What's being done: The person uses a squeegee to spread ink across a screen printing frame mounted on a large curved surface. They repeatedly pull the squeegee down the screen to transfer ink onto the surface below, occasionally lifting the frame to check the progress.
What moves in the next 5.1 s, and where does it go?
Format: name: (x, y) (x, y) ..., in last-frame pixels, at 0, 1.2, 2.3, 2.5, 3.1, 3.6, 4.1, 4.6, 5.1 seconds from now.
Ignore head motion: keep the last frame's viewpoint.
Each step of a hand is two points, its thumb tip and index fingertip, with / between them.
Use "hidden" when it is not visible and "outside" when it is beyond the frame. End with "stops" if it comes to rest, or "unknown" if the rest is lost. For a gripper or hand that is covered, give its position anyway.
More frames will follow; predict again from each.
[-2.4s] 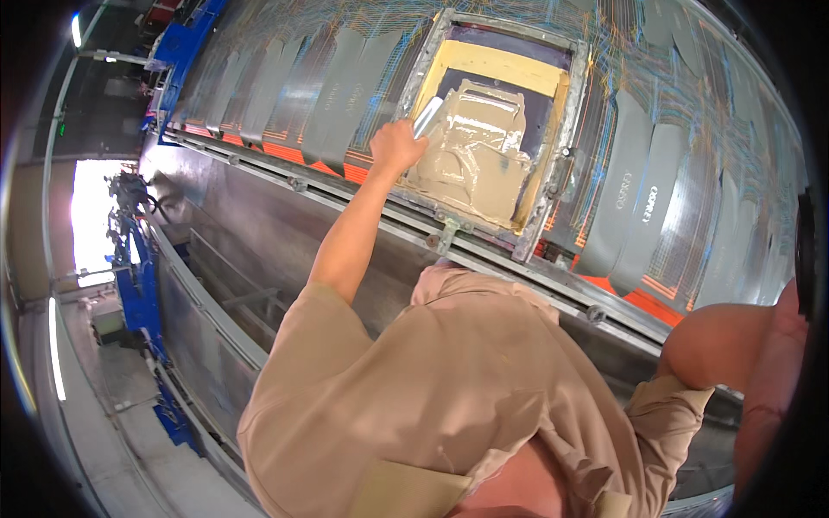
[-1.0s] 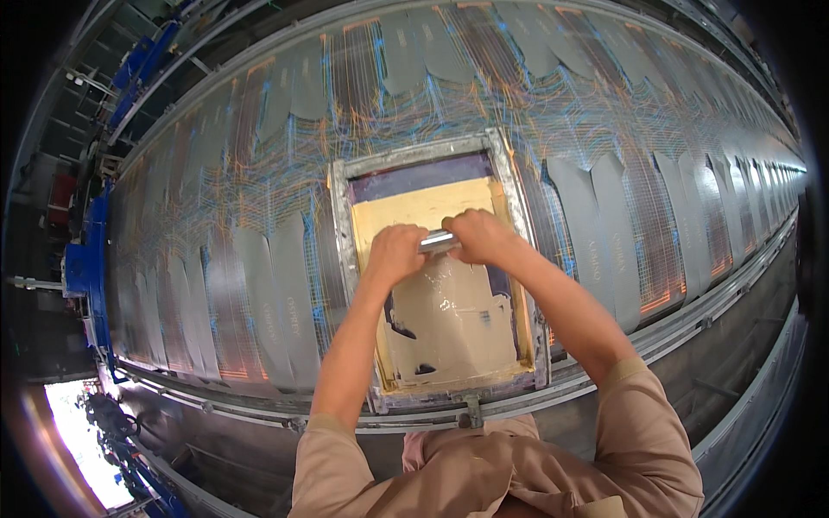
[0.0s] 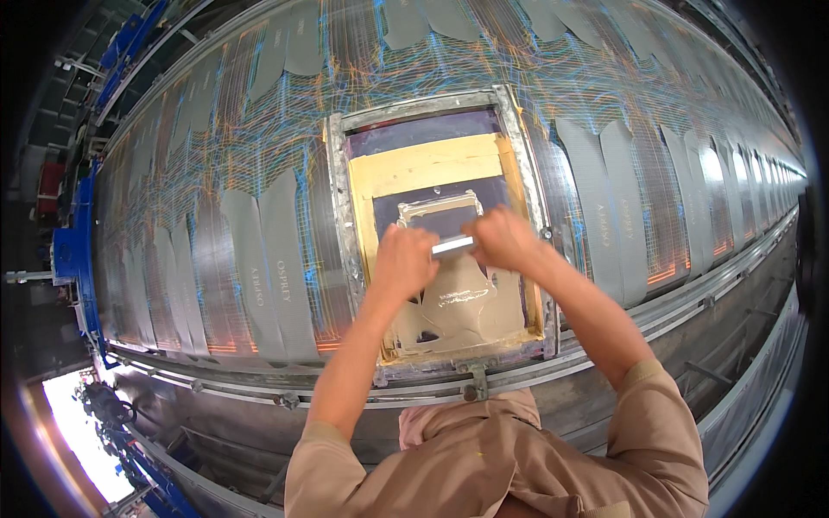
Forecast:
metal screen printing frame: (440, 236) (440, 236) (455, 237) (428, 233) (415, 242) (402, 236) stops
metal-handled squeegee: (451, 246) (441, 206) (467, 315) (447, 317) (431, 364) (405, 212) (424, 302) (405, 194) (428, 315)
left hand: (433, 262)/(431, 252) (424, 225)/(424, 212) (449, 329)/(453, 312) (429, 331)/(430, 315) (402, 370)/(416, 358) (387, 228)/(384, 212) (405, 309)/(407, 297) (390, 210)/(383, 201) (406, 325)/(409, 312)
right hand: (475, 248)/(474, 239) (463, 217)/(465, 204) (565, 210)/(568, 216) (550, 212)/(554, 217) (529, 214)/(537, 218) (424, 219)/(427, 194) (449, 303)/(446, 289) (425, 206)/(430, 189) (453, 321)/(450, 304)

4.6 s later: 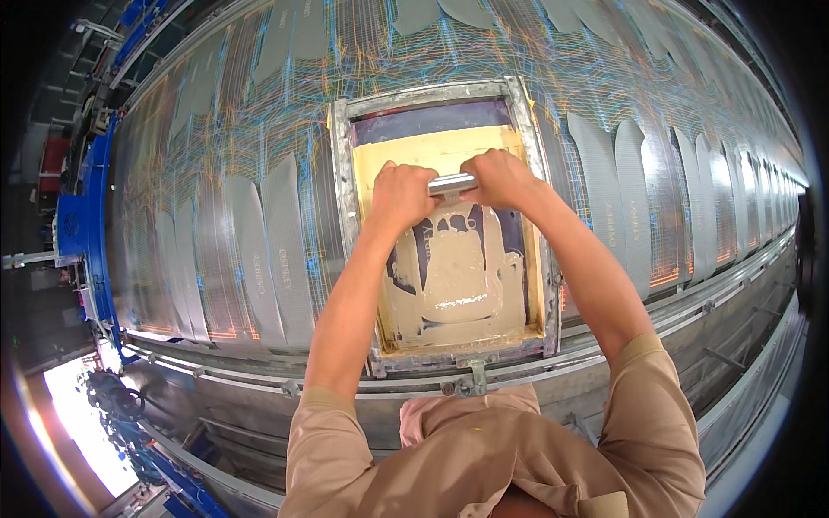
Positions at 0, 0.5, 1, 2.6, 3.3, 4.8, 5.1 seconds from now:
metal screen printing frame: (447, 227) (447, 227) (447, 227) (290, 247) stops
metal-handled squeegee: (449, 185) (468, 298) (452, 186) (303, 355) (274, 221) (283, 239) (282, 219)
left hand: (435, 200)/(429, 191) (447, 308)/(452, 296) (439, 202)/(435, 193) (289, 361)/(290, 354) (270, 235)/(265, 224) (274, 253)/(270, 243) (276, 235)/(270, 226)
right hand: (468, 197)/(473, 182) (490, 304)/(488, 288) (470, 199)/(473, 183) (372, 233)/(385, 239) (287, 232)/(293, 216) (298, 251)/(302, 237) (293, 231)/(298, 217)

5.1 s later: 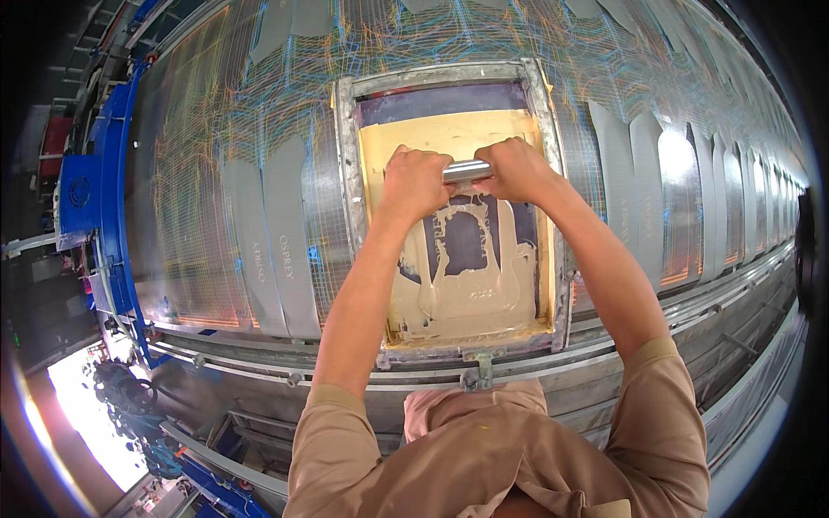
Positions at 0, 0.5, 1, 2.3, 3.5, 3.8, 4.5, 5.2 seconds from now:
metal screen printing frame: (456, 214) (456, 214) (456, 203) (436, 215) (436, 215) (436, 215) (436, 215) (431, 202)
metal-handled squeegee: (464, 172) (477, 297) (476, 309) (436, 181) (458, 318) (453, 224) (455, 300) (451, 353)
left hand: (452, 191)/(442, 179) (456, 307)/(462, 294) (450, 321)/(461, 304) (423, 201)/(417, 184) (437, 318)/(441, 306) (431, 239)/(430, 227) (436, 306)/(437, 291) (429, 355)/(441, 346)
right hand: (481, 187)/(487, 172) (527, 248)/(538, 226) (581, 199)/(584, 208) (458, 201)/(466, 177) (479, 319)/(480, 307) (472, 240)/(476, 220) (469, 307)/(473, 284) (560, 206)/(565, 204)

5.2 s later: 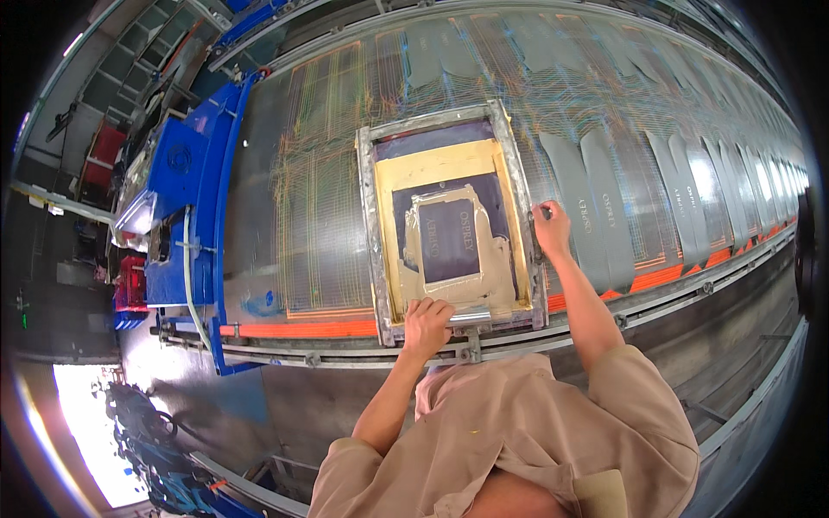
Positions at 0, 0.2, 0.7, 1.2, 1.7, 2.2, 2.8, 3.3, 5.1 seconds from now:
metal screen printing frame: (447, 223) (448, 219) (449, 220) (448, 218) (445, 207) (272, 345) (178, 405) (154, 380) (159, 169)
metal-handled squeegee: (461, 317) (458, 278) (450, 217) (435, 291) (392, 279) (273, 439) (187, 458) (153, 419) (131, 168)
left hand: (444, 321)/(452, 308) (442, 289)/(446, 276) (435, 228)/(440, 220) (439, 307)/(421, 296) (392, 285)/(390, 283) (281, 443)/(276, 435) (186, 460)/(187, 458) (157, 425)/(158, 423) (128, 167)/(132, 167)
right hand: (533, 204)/(539, 205) (537, 204)/(543, 204) (536, 206)/(542, 207) (537, 203)/(543, 204) (545, 184)/(551, 184) (329, 307)/(335, 304) (198, 398)/(195, 391) (166, 392)/(169, 389) (108, 167)/(108, 162)

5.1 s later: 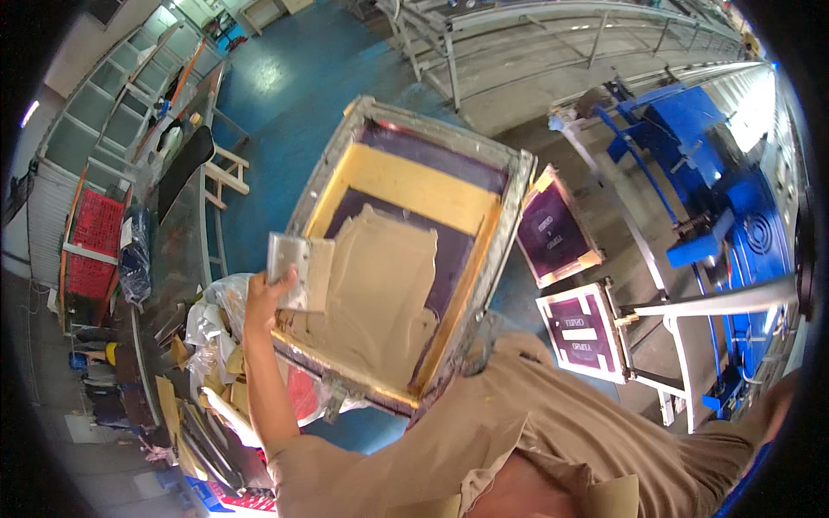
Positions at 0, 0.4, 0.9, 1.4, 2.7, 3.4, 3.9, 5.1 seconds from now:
metal screen printing frame: (395, 259) (395, 165) outside (610, 13) (728, 106) (727, 109) (728, 109) (729, 102)
metal-handled squeegee: (298, 272) (305, 172) outside outside (726, 78) (717, 73) (719, 75) (742, 108)
left hand: (293, 269)/(293, 267) (302, 168)/(301, 170) outside outside (728, 75)/(727, 82) (721, 77)/(719, 76) (718, 70)/(720, 72) (739, 105)/(743, 109)
right hand: (779, 222)/(780, 206) (465, 222)/(463, 234) (538, 39)/(549, 46) (648, 38)/(651, 48) (724, 113)/(722, 117) (725, 108)/(723, 112) (725, 109)/(723, 113) (740, 104)/(742, 110)

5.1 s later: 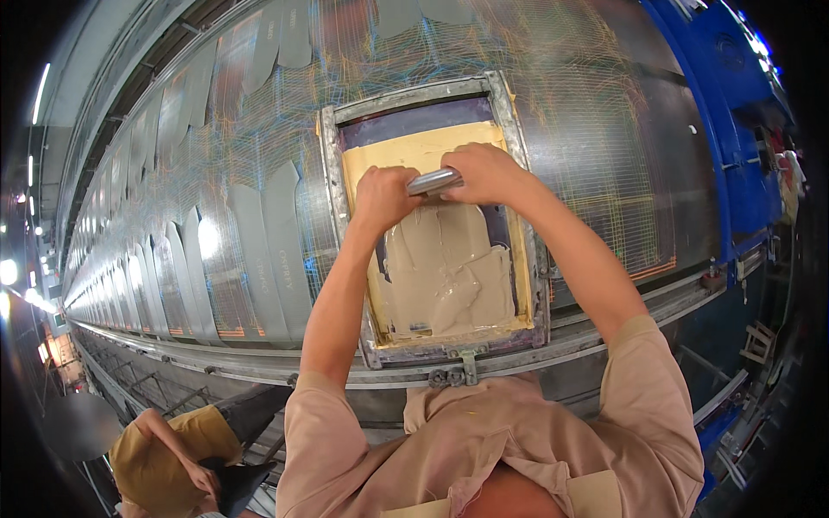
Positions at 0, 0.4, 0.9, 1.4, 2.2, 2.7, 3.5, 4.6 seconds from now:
metal screen printing frame: (434, 220) (434, 220) (434, 220) (434, 220) (434, 220) (434, 220) (323, 239) (293, 247)
metal-handled squeegee: (431, 183) (444, 248) (448, 249) (440, 212) (436, 179) (458, 299) (324, 319) (290, 214)
left hand: (419, 199)/(417, 183) (431, 257)/(432, 245) (428, 257)/(428, 247) (425, 227)/(423, 217) (423, 195)/(418, 183) (438, 307)/(441, 297) (319, 326)/(317, 318) (284, 228)/(279, 220)
right hand: (449, 193)/(454, 177) (469, 251)/(467, 239) (471, 254)/(469, 241) (460, 219)/(460, 210) (456, 192)/(458, 179) (472, 299)/(472, 276) (415, 214)/(424, 218) (304, 224)/(308, 211)

